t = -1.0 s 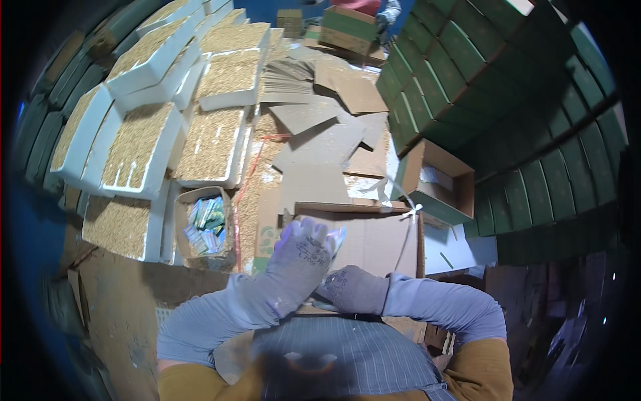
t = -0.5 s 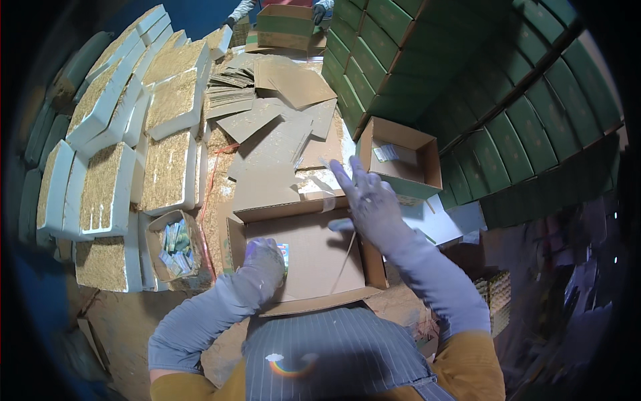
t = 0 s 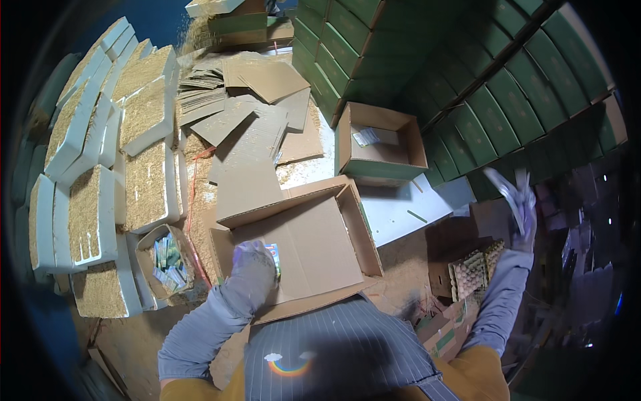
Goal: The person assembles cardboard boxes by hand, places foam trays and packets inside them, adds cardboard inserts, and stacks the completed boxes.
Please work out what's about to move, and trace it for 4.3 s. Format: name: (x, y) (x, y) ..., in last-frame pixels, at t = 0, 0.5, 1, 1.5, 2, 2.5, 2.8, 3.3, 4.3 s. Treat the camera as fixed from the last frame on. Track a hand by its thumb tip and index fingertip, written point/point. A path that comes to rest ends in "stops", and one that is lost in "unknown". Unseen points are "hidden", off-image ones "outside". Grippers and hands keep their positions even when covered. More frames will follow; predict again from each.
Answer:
green and brown cardboard box: (298, 249) (289, 250) (292, 255) (464, 176) (433, 177) (384, 151) (366, 136) (371, 129) (371, 129)
small printed packet: (271, 259) (280, 240) (280, 240) (280, 240) (280, 240) (280, 240) (280, 240) hidden hidden
green and brown cardboard box: (359, 213) (359, 213) (359, 213) (359, 213) (359, 213) (359, 213) (359, 213) (291, 246) (258, 299)
grey cardboard sheet: (247, 187) (247, 187) (247, 187) (276, 134) (258, 148) (279, 143) (275, 147) stops
green and brown cardboard box: (382, 143) (382, 143) (382, 143) (372, 142) (338, 154) (348, 162) (354, 167) (367, 176) hidden
left hand: (267, 276)/(257, 256) (215, 263)/(215, 249) (254, 271)/(244, 259) (336, 142)/(324, 130) (302, 176)/(299, 163) (314, 174)/(310, 171) (313, 160)/(309, 161) (331, 251)/(321, 220) (269, 254)/(261, 204)
right hand: (517, 205)/(510, 198) (365, 227)/(362, 216) (320, 246)/(335, 212) (480, 211)/(474, 203) (462, 196)/(469, 182) (408, 166)/(404, 161) (407, 144)/(391, 147) (361, 217)/(358, 211) (358, 248)/(372, 242)

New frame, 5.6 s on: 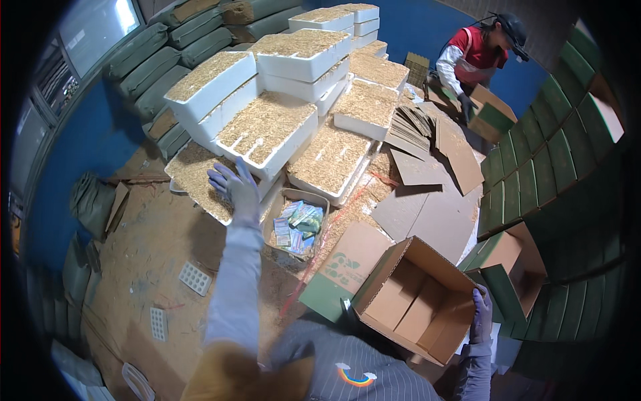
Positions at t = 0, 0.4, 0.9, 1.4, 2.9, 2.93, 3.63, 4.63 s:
green and brown cardboard box: (419, 299) (417, 297) (424, 322) (424, 322) (422, 291) (422, 294) (423, 296) (517, 265)
white foam tray filled with husks: (265, 130) (279, 124) (466, 261) (426, 293) hidden hidden hidden hidden
small printed packet: hidden hidden hidden hidden (398, 279) (395, 282) (386, 288) (386, 288)
left hand: (255, 165)/(235, 160) (263, 139)/(243, 142) (413, 260)/(426, 236) (376, 296)/(383, 262) (379, 282)/(379, 271) (382, 298)/(380, 285) (377, 282)/(371, 261) (450, 252)/(453, 252)
right hand: (477, 288)/(474, 283) (480, 291)/(474, 285) (484, 263)/(472, 260) (472, 257)/(460, 257) (409, 325)/(406, 306) (406, 325)/(403, 307) (426, 315)/(449, 299) (513, 298)/(521, 288)

